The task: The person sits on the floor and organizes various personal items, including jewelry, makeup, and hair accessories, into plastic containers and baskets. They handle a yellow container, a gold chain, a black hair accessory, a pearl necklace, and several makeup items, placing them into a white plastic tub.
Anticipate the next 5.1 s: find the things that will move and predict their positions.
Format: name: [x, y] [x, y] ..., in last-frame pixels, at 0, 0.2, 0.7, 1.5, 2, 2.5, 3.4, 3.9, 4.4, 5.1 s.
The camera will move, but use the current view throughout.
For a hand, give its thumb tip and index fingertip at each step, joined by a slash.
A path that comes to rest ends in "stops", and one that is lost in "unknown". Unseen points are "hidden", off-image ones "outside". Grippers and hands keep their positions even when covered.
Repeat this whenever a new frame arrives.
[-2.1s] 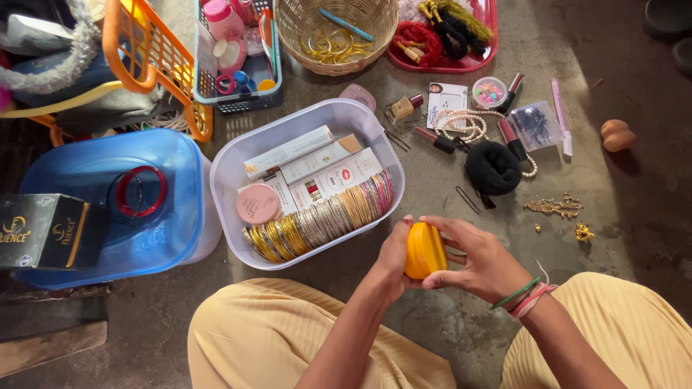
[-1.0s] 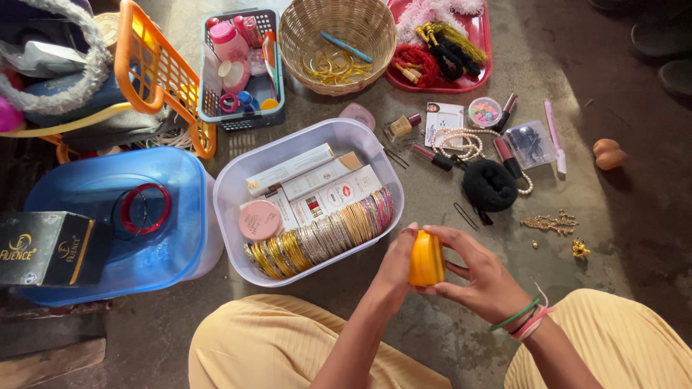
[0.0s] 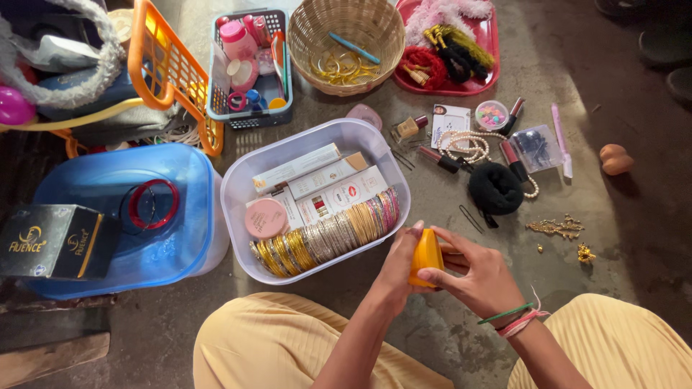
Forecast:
round yellow container: [418, 260] [420, 258] [421, 251] [423, 250] [430, 260] [432, 258] [435, 261] [433, 258] [433, 269] [413, 285]
round yellow lid: [431, 255] [441, 252] [479, 238] [466, 266] [473, 273] stops
black and gold beaded jewelry on a card: hidden hidden [421, 247] [423, 246] [436, 257] [461, 247] [439, 243] [437, 249] [442, 261] [472, 245]
left hand: [415, 226]/[426, 234] [419, 219]/[442, 233] [398, 213]/[449, 223] [398, 219]/[441, 225] [406, 227]/[444, 236] [407, 226]/[445, 234] [413, 227]/[447, 230] [408, 223]/[447, 233] [410, 234]/[434, 247] [386, 276]/[382, 268]
right hand: [424, 274]/[432, 227] [442, 264]/[445, 229] [513, 236]/[470, 220] [466, 252]/[468, 242] [449, 248]/[448, 247] [494, 236]/[493, 238] [458, 237]/[464, 230] [452, 244]/[450, 229] [460, 251]/[459, 246] [488, 231]/[479, 225]

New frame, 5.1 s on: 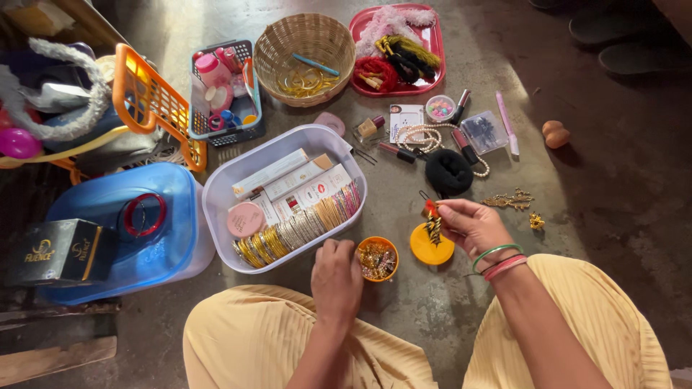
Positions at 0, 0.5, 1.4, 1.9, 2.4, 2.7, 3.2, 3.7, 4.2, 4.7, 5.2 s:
black and gold beaded jewelry on a card: [432, 223] [435, 220] [435, 217] [436, 218] [436, 219] [435, 220] [434, 222] [431, 226] [430, 226] [431, 227] [415, 239]
left hand: [356, 256]/[353, 249] [380, 272]/[377, 264] [367, 262]/[361, 261] [364, 262]/[361, 259] [366, 269]/[362, 266] [365, 265]/[363, 261] [362, 268]/[366, 268] [364, 270]/[360, 267] [371, 268]/[365, 268] [365, 272]/[362, 258] [346, 258]/[344, 246]
right hand: [444, 208]/[438, 205] [448, 205]/[442, 200] [447, 205]/[441, 201] [447, 204]/[441, 201] [447, 204]/[441, 201] [445, 206]/[439, 202] [441, 208]/[436, 205] [439, 209]/[433, 207] [439, 211]/[433, 208] [439, 210]/[434, 208] [421, 224]/[417, 222]

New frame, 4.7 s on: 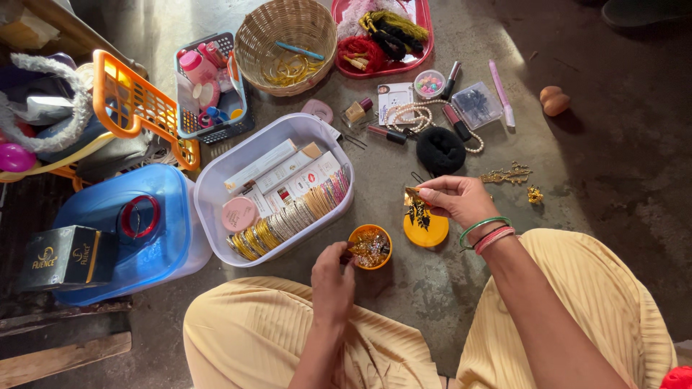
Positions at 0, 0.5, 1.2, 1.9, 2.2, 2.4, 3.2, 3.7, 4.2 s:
round yellow container: [370, 247] [370, 247] [363, 250] [367, 249] [367, 249] [367, 249] [368, 248] [366, 250] [358, 259]
round yellow lid: [426, 227] [426, 227] [426, 227] [426, 227] [426, 227] [426, 227] [426, 227] [410, 225] [352, 252]
black and gold beaded jewelry on a card: [416, 209] [401, 222] [366, 243] [368, 245] [366, 245] [365, 247] [366, 246] [366, 246] hidden
left hand: [353, 259]/[349, 246] [332, 248]/[329, 236] [353, 252]/[345, 228] [355, 245]/[357, 250] [352, 244]/[347, 247] [352, 243]/[344, 251] [346, 247]/[347, 238] [340, 256]/[341, 233] [360, 278]/[347, 243]
right hand: [423, 191]/[420, 189] [407, 207]/[404, 205] [378, 237]/[378, 234] [386, 242]/[379, 234] [380, 242]/[378, 230] [380, 247]/[381, 238] [399, 231]/[399, 227] [411, 248]/[409, 207] [370, 275]/[349, 234]

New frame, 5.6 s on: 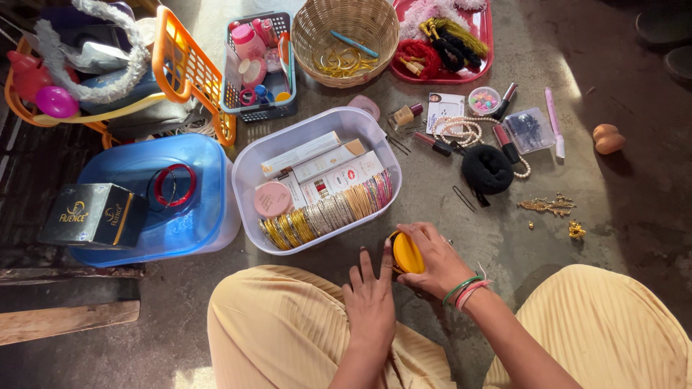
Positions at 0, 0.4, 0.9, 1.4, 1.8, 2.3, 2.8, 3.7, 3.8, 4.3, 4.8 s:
round yellow container: [396, 254] [395, 250] [390, 257] [386, 257] [400, 268] [402, 250] [406, 259] [411, 233] [412, 236] [407, 242] hidden
round yellow lid: [407, 253] [408, 251] [397, 253] [394, 250] [410, 260] [411, 243] [415, 251] [418, 225] [418, 229] [412, 238] [430, 239]
left hand: [382, 287]/[385, 245] [384, 281]/[382, 242] [372, 281]/[375, 252] [371, 245]/[393, 245] [395, 231]/[417, 230] [401, 226]/[421, 228] [404, 227]/[430, 229] [407, 221]/[430, 220] [406, 220]/[428, 221] [400, 221]/[424, 225] [408, 222]/[403, 220]
right hand: [400, 280]/[399, 225] [401, 276]/[402, 222] [397, 280]/[390, 225] [387, 269]/[389, 222] [393, 274]/[407, 224] [400, 250]/[411, 220] [401, 255]/[401, 215] [421, 223]/[421, 201] [421, 219]/[426, 199] [406, 234]/[417, 211] [494, 199]/[500, 186]

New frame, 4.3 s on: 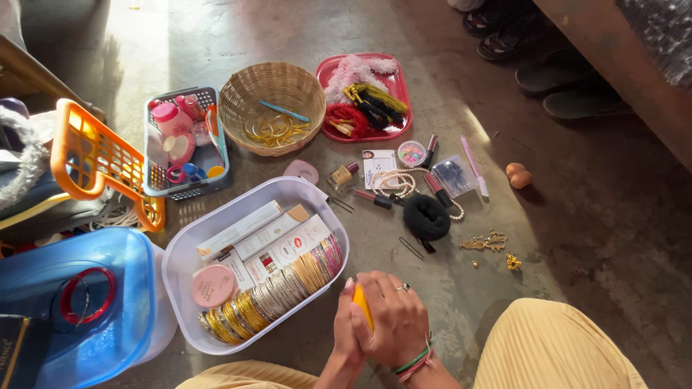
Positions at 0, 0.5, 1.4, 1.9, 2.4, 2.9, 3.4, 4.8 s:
round yellow lid: [363, 305] [383, 299] stops
gold chain: [484, 242] [484, 242] [387, 256] [365, 275] [356, 270] [355, 268] [332, 257] [394, 270]
left hand: [349, 284]/[374, 283] [357, 285]/[351, 281] [368, 277]/[376, 270] [355, 272]/[362, 273] [339, 263]/[344, 269] [333, 263]/[339, 262] [300, 257]/[306, 256] [371, 294]/[368, 295]
right hand: [355, 306]/[363, 277] [434, 244]/[436, 231] [402, 255]/[397, 252] [387, 278]/[382, 277] [380, 272]/[375, 267] [379, 265]/[379, 269] [390, 260]/[384, 256] [409, 251]/[395, 218]

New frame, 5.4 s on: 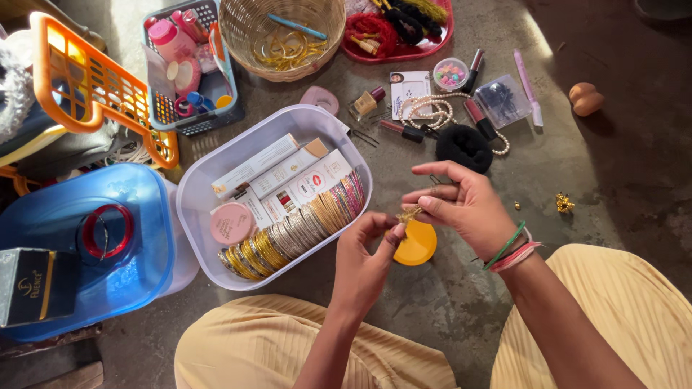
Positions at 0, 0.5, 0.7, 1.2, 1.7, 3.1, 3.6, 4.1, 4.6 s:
gold chain: [409, 214] [399, 216] [393, 211] [395, 207] [410, 226] [413, 214] [417, 218] [426, 211] [520, 193]
left hand: [403, 227]/[399, 226] [393, 223]/[397, 215] [392, 221]/[393, 215] [387, 230]/[385, 215] [385, 243]/[397, 223] [395, 232]/[404, 221] [392, 222]/[409, 228] [378, 219]/[384, 226] [374, 223]/[374, 236]
right hand: [422, 200]/[415, 172] [411, 214]/[416, 205] [404, 220]/[405, 213] [414, 204]/[413, 207] [419, 211]/[412, 218] [447, 182]/[406, 177] [442, 194]/[411, 180] [441, 191]/[419, 184] [532, 178]/[519, 175]

